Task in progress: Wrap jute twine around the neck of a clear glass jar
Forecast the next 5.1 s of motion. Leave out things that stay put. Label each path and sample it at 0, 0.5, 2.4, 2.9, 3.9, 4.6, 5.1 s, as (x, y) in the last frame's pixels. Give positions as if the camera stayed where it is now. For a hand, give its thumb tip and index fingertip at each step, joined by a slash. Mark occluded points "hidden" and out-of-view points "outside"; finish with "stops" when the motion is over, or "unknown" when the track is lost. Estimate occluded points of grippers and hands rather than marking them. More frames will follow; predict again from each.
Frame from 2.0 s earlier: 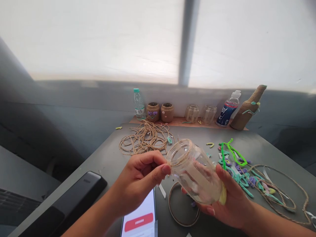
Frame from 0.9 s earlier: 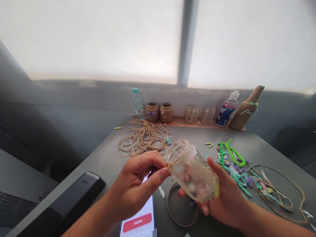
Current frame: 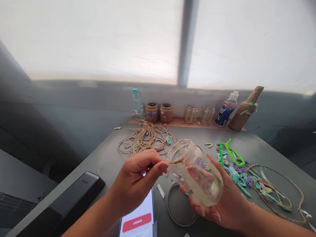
clear glass jar: (196, 174) (196, 177) (181, 170) (186, 170) (190, 176) (192, 177) (193, 175)
short piece of jute twine: (181, 159) (179, 162) (168, 142) (173, 149) (177, 151) stops
left hand: (166, 164)/(166, 178) (172, 167)/(172, 163) (160, 147)/(168, 158) (168, 154)/(170, 156) (168, 158)/(176, 157) (167, 160)/(175, 151) (169, 160)/(177, 151)
right hand: (204, 155)/(185, 171) (205, 157)/(183, 177) (202, 178)/(184, 162) (190, 197)/(190, 155) (212, 190)/(186, 159) (216, 182)/(186, 163) (218, 176)/(186, 165)

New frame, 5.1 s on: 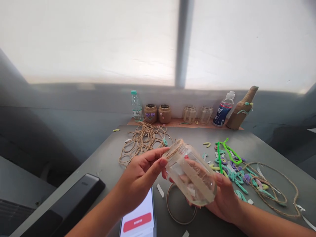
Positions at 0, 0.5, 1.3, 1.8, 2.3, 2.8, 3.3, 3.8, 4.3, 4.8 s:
clear glass jar: (191, 174) (191, 170) (183, 167) (185, 169) (190, 171) (190, 171) (188, 168) (190, 168) stops
left hand: (167, 160)/(175, 151) (168, 158)/(173, 146) (167, 156)/(166, 149) (167, 157)/(167, 151) (167, 158)/(165, 155) (167, 156)/(168, 154) (164, 155)/(170, 150) (164, 154)/(168, 150) (164, 153)/(164, 147) (165, 158)/(164, 157)
right hand: (215, 173)/(184, 165) (221, 175)/(187, 160) (196, 181)/(182, 159) (203, 179)/(182, 163) (214, 170)/(181, 170) (213, 164)/(182, 174) (211, 160)/(182, 157) (211, 180)/(185, 160) (214, 163)/(185, 159) (212, 157)/(183, 167)

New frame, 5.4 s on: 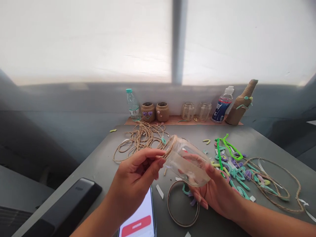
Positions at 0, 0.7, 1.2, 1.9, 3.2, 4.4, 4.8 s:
left hand: (163, 161)/(165, 156) (167, 169)/(161, 170) (164, 168)/(159, 168) (162, 166)/(161, 158) (168, 165)/(175, 164) (166, 164)/(163, 169) (161, 168)/(164, 178)
right hand: (206, 161)/(184, 159) (209, 157)/(186, 162) (208, 157)/(186, 163) (207, 157)/(184, 163) (206, 162)/(183, 163) (210, 156)/(184, 159) (210, 157)/(182, 163)

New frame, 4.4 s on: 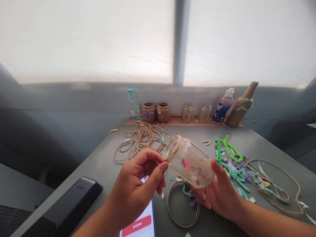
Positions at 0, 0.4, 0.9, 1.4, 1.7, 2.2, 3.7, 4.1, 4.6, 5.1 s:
clear glass jar: (190, 163) (189, 164) (188, 166) (186, 169) (185, 169) (188, 167) (190, 169) (192, 165) stops
short piece of jute twine: (174, 151) (173, 152) (171, 156) (169, 158) (169, 158) (171, 156) (176, 156) (177, 151) stops
left hand: (167, 165)/(164, 170) (162, 169)/(164, 178) (159, 174)/(162, 182) (162, 175)/(160, 193) (159, 174)/(155, 198) (163, 173)/(160, 198) (167, 170)/(170, 149) (166, 162)/(170, 150) (163, 167)/(167, 150) (162, 171)/(161, 182)
right hand: (211, 157)/(185, 160) (211, 158)/(182, 163) (210, 160)/(184, 167) (207, 161)/(182, 168) (207, 161)/(182, 168) (209, 160)/(183, 167) (212, 153)/(184, 164) (211, 159)/(185, 164) (210, 157)/(182, 164) (209, 155)/(181, 164)

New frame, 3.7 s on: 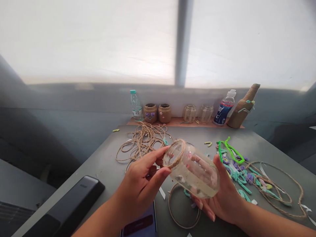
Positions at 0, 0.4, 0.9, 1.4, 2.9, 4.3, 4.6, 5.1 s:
short piece of jute twine: (178, 157) (179, 151) (179, 152) (178, 152) (180, 153) (179, 156) (179, 155) (179, 148)
left hand: (169, 170)/(172, 149) (168, 162)/(172, 151) (165, 167)/(169, 151) (164, 171)/(163, 182) (166, 167)/(167, 183) (163, 165)/(167, 174) (160, 164)/(162, 157) (154, 171)/(180, 160)
right hand: (214, 154)/(186, 164) (213, 160)/(187, 165) (212, 158)/(183, 164) (211, 156)/(183, 165) (208, 153)/(187, 175) (206, 164)/(180, 163) (207, 165)/(180, 163) (203, 167)/(177, 167)

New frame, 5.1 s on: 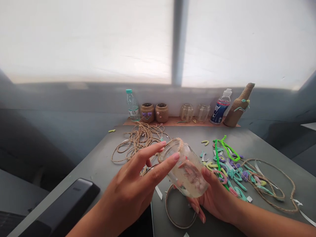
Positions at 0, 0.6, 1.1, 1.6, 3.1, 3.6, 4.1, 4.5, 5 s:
short piece of jute twine: (175, 148) (173, 155) (173, 150) (174, 155) (174, 150) (167, 150) stops
left hand: (150, 171)/(176, 160) (153, 170)/(182, 161) (152, 171)/(178, 158) (156, 168)/(168, 147) (160, 164)/(173, 159) (161, 160)/(169, 154) (164, 164)/(174, 153) (167, 164)/(176, 155) (168, 163)/(169, 158)
right hand: (200, 166)/(174, 167) (199, 166)/(173, 167) (200, 165)/(176, 171) (204, 163)/(180, 170) (207, 157)/(182, 171) (199, 178)/(181, 159) (200, 171)/(180, 158) (205, 168)/(182, 162) (207, 157)/(182, 163)

